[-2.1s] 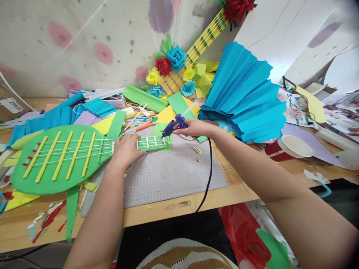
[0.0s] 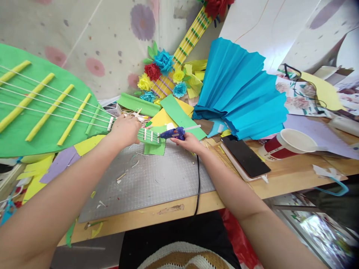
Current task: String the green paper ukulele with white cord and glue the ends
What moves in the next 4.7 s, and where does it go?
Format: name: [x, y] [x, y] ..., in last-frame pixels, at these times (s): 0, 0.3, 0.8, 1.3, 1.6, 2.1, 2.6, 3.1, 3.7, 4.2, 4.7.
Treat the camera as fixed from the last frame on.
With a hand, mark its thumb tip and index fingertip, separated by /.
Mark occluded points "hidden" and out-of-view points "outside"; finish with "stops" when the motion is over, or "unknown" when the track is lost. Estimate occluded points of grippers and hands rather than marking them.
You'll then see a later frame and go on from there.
green paper ukulele: [55, 109] [55, 112] [55, 114] [54, 113] [55, 116] [54, 121] [64, 140] [61, 137] [63, 139] [60, 136] [59, 132]
left hand: [139, 142]/[141, 132] [140, 142]/[141, 131] [137, 142]/[140, 131] [137, 142]/[138, 130] [137, 142]/[139, 131] [136, 143]/[136, 131] [137, 150]/[138, 137] stops

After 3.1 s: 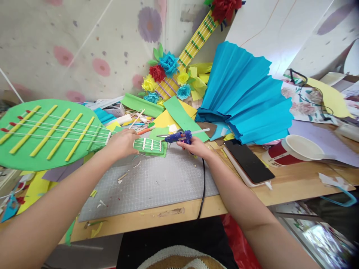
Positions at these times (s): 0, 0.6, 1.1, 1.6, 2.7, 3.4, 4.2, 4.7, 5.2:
green paper ukulele: [66, 135] [67, 137] [64, 134] [65, 130] [62, 126] [64, 127] [66, 131] [68, 132] [69, 131]

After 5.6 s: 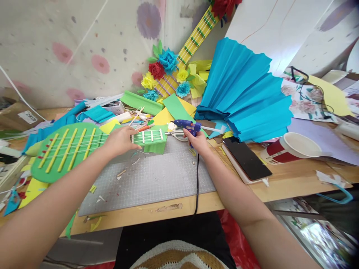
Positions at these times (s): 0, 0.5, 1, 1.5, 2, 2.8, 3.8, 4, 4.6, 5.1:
green paper ukulele: [79, 148] [85, 153] [86, 152] [87, 152] [86, 152] [72, 150] [123, 160] stops
left hand: [141, 146]/[138, 134] [149, 144]/[145, 138] [143, 138]/[145, 139] [149, 150]/[146, 138] [128, 157]/[128, 140] [133, 149]/[132, 136] [139, 126]/[118, 119] [124, 119]/[117, 116] [113, 138]/[112, 137] [134, 137]/[121, 127]

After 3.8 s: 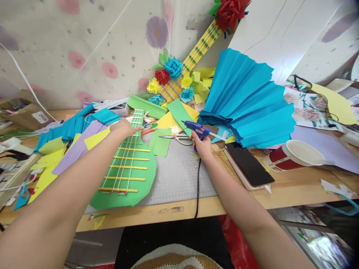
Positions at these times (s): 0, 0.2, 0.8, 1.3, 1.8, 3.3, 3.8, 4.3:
green paper ukulele: [127, 161] [125, 159] [126, 159] [127, 160] [127, 160] [126, 159] [125, 144] [124, 128]
blue hot glue gun: [197, 129] [198, 129] [189, 133] [187, 134] [187, 135] [188, 134] [191, 133] [198, 130]
left hand: [144, 128]/[124, 122] [131, 122]/[124, 119] [118, 139]/[117, 139] [139, 139]/[127, 129] [131, 139]/[128, 137] [111, 148]/[111, 147] unknown
right hand: [192, 130]/[192, 139] [192, 130]/[192, 139] [183, 137]/[185, 142] [182, 138]/[185, 143] [181, 138]/[185, 146] [183, 137]/[185, 143] [185, 136]/[186, 142] [192, 131]/[190, 138]

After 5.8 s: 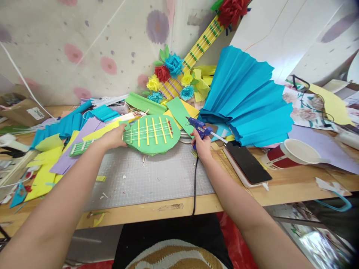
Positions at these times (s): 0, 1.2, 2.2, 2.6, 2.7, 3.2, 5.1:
green paper ukulele: [140, 134] [143, 103] [145, 115] [144, 115] [144, 115] [144, 115] hidden
blue hot glue gun: [200, 127] [200, 127] [184, 136] [183, 137] [184, 137] [190, 139] hidden
left hand: [129, 146]/[129, 126] [139, 121]/[124, 104] [140, 129]/[129, 114] [148, 147]/[148, 143] [150, 153]/[151, 145] [122, 163]/[134, 151] unknown
right hand: [194, 129]/[192, 135] [193, 128]/[192, 135] [181, 142]/[180, 140] [180, 143]/[179, 140] [180, 143]/[180, 140] [186, 144]/[189, 144] unknown

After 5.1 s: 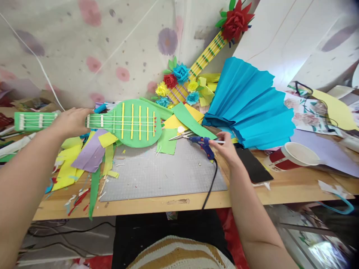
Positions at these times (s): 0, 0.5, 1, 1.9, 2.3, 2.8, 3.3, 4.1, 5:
green paper ukulele: hidden [128, 130] [139, 119] [152, 109] [152, 106] stops

